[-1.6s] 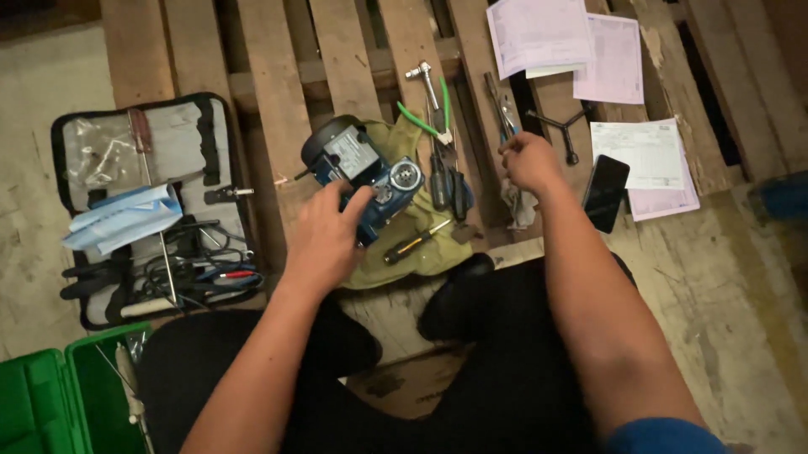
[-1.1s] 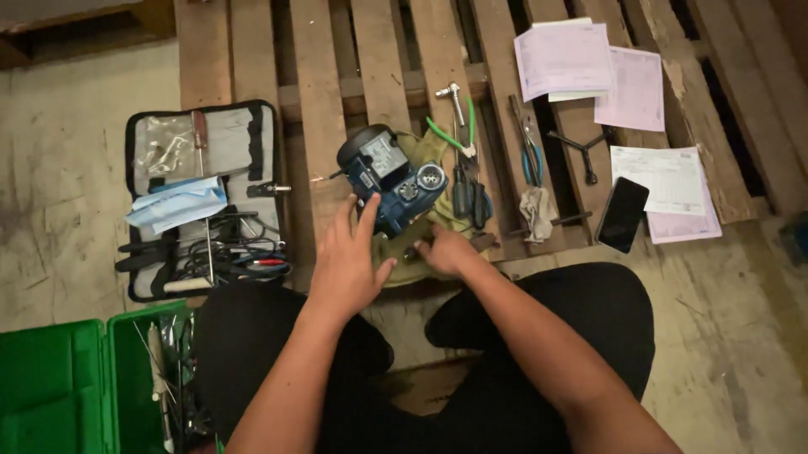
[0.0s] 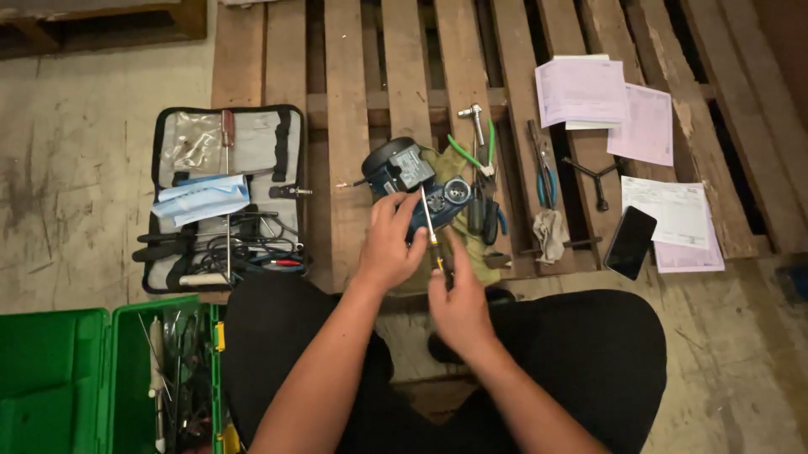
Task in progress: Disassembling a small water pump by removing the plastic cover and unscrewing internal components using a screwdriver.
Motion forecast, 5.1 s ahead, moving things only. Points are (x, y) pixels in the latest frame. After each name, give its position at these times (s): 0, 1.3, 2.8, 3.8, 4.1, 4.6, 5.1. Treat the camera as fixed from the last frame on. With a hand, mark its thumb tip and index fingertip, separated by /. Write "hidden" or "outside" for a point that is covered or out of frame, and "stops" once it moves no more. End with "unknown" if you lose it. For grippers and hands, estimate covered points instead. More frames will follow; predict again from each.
black and yellow handled flathead screwdriver: (436, 247) (458, 220) (441, 177) (468, 239) (467, 232) (474, 201) (452, 168)
left hand: (423, 231)/(420, 195) (429, 234)/(420, 177) (427, 232)/(419, 207) (429, 233)/(434, 194) (427, 233)/(434, 195) (428, 231)/(430, 199) (430, 227)/(426, 193)
right hand: (434, 275)/(448, 228) (476, 252)/(460, 219) (445, 125)/(445, 120) (487, 245)/(487, 282) (484, 242)/(482, 245) (480, 216)/(510, 197) (464, 182)/(464, 153)

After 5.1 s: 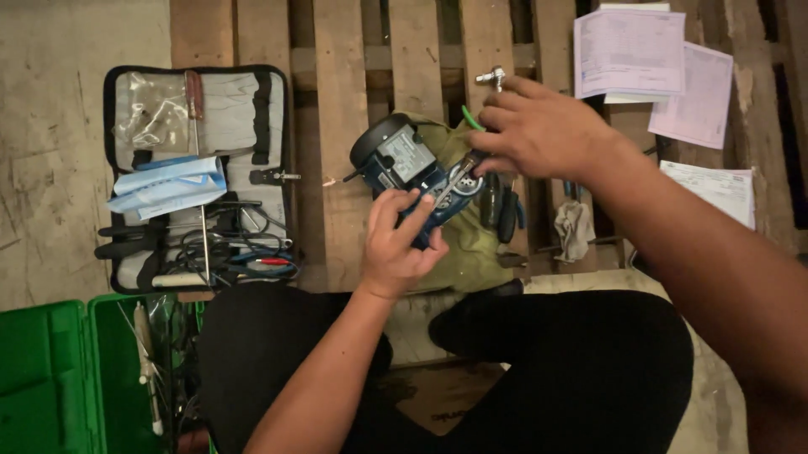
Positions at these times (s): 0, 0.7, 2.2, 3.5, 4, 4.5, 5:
black and yellow handled flathead screwdriver: (467, 165) (456, 224) (487, 186) (464, 162) (440, 173) (438, 188) (445, 204)
small blue water pump: (413, 172) (409, 187) (412, 183) (414, 174) (410, 178) (410, 187) (428, 207)
left hand: (435, 231)/(432, 196) (439, 237)/(437, 196) (443, 232)/(435, 205) (445, 234)/(452, 208) (447, 239)/(457, 210) (446, 237)/(415, 205) (451, 242)/(425, 220)
right hand: (480, 173)/(483, 134) (470, 264)/(461, 222) (499, 184)/(507, 151) (458, 121)/(457, 116) (411, 133)/(391, 113) (397, 148)/(364, 110) (384, 174)/(345, 164)

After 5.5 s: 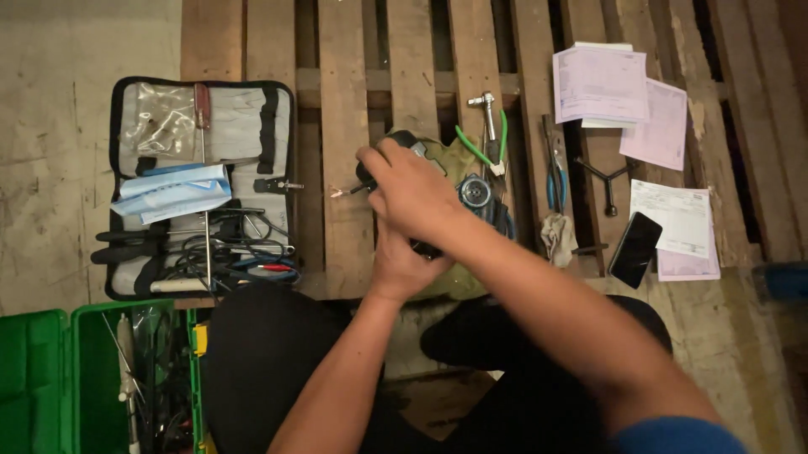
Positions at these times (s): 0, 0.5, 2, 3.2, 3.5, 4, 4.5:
black and yellow handled flathead screwdriver: (403, 198) (357, 190) (441, 197) (474, 221) (477, 210) (493, 223) (494, 224)
small blue water pump: (442, 192) (430, 174) (426, 177) (416, 190) stops
left hand: (460, 249)/(418, 206) (441, 234)/(418, 222) (439, 249)/(414, 205) (454, 250)/(415, 204) (453, 250)/(408, 206) (454, 249)/(415, 192) (448, 246)/(441, 198)
right hand: (379, 192)/(364, 154) (351, 198)/(355, 177) (346, 192)/(364, 191) (507, 254)/(507, 221) (520, 230)/(510, 196) (509, 239)/(512, 232) (505, 234)/(508, 237)

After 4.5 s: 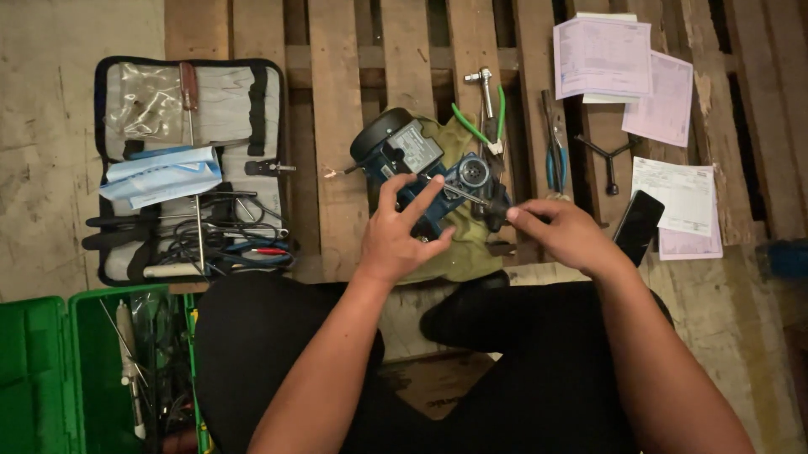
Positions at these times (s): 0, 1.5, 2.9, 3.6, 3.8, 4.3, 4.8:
black and yellow handled flathead screwdriver: (497, 207) hidden (433, 209) (469, 227) (484, 221) (583, 165) (552, 168)
left hand: (450, 230)/(442, 179) (455, 225)/(456, 196) (425, 236)/(425, 210) (452, 244)/(401, 179) (452, 244)/(414, 180) (461, 216)/(454, 165) (458, 212)/(458, 188)
right hand: (509, 217)/(512, 220) (379, 148)/(355, 126) (343, 258)/(357, 247) (483, 297)/(480, 263) (508, 271)/(506, 223) (565, 216)/(561, 199) (551, 215)/(551, 189)

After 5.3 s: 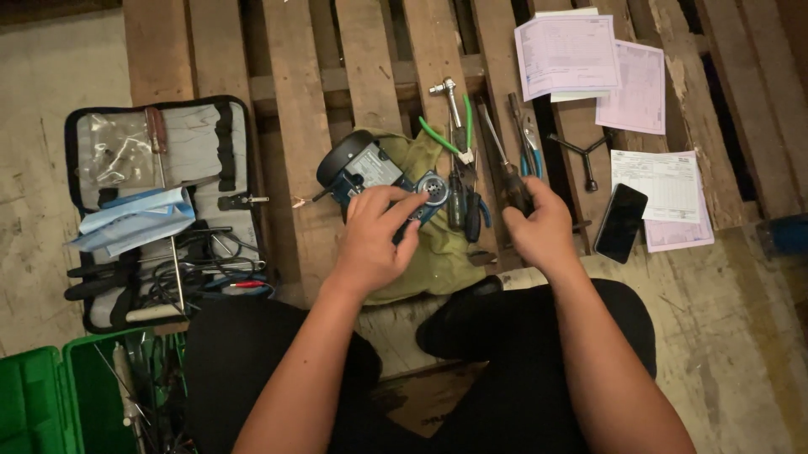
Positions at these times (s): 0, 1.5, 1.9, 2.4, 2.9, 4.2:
black and yellow handled flathead screwdriver: (509, 168) (497, 173) stops
left hand: (415, 222)/(427, 196) (424, 219)/(421, 197) (433, 220)/(410, 200) (432, 221)/(408, 207) (421, 221)/(421, 198) (418, 223)/(422, 195)

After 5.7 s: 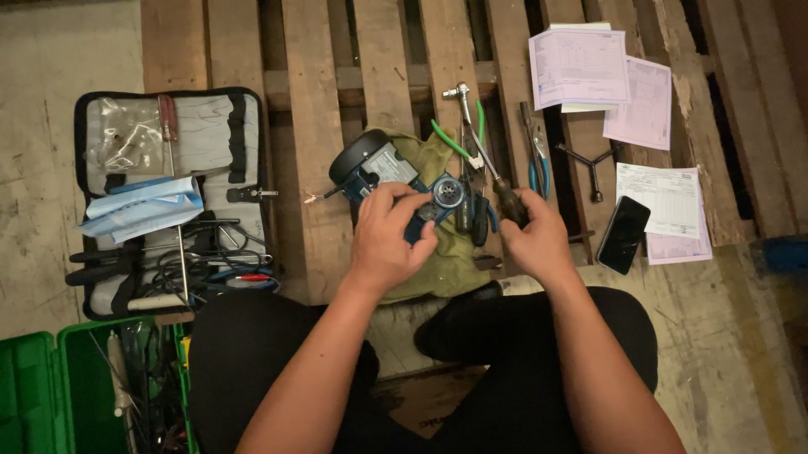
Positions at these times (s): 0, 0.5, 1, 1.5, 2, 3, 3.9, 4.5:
black and yellow handled flathead screwdriver: (499, 182) (461, 226) (449, 237) (433, 245) (434, 236) (570, 153) (570, 184) (567, 186)
left hand: (431, 222)/(431, 198) (425, 225)/(413, 201) (425, 224)/(418, 209) (415, 218)/(426, 197) (418, 215)/(424, 198) (430, 227)/(451, 192) (445, 206)/(437, 185) (454, 206)/(426, 190)
right hand: (509, 225)/(505, 202) (474, 265)/(473, 230) (456, 279)/(458, 246) (433, 277)/(424, 259) (433, 266)/(426, 255) (591, 189)/(582, 191) (589, 213)/(599, 211) (589, 214)/(597, 211)

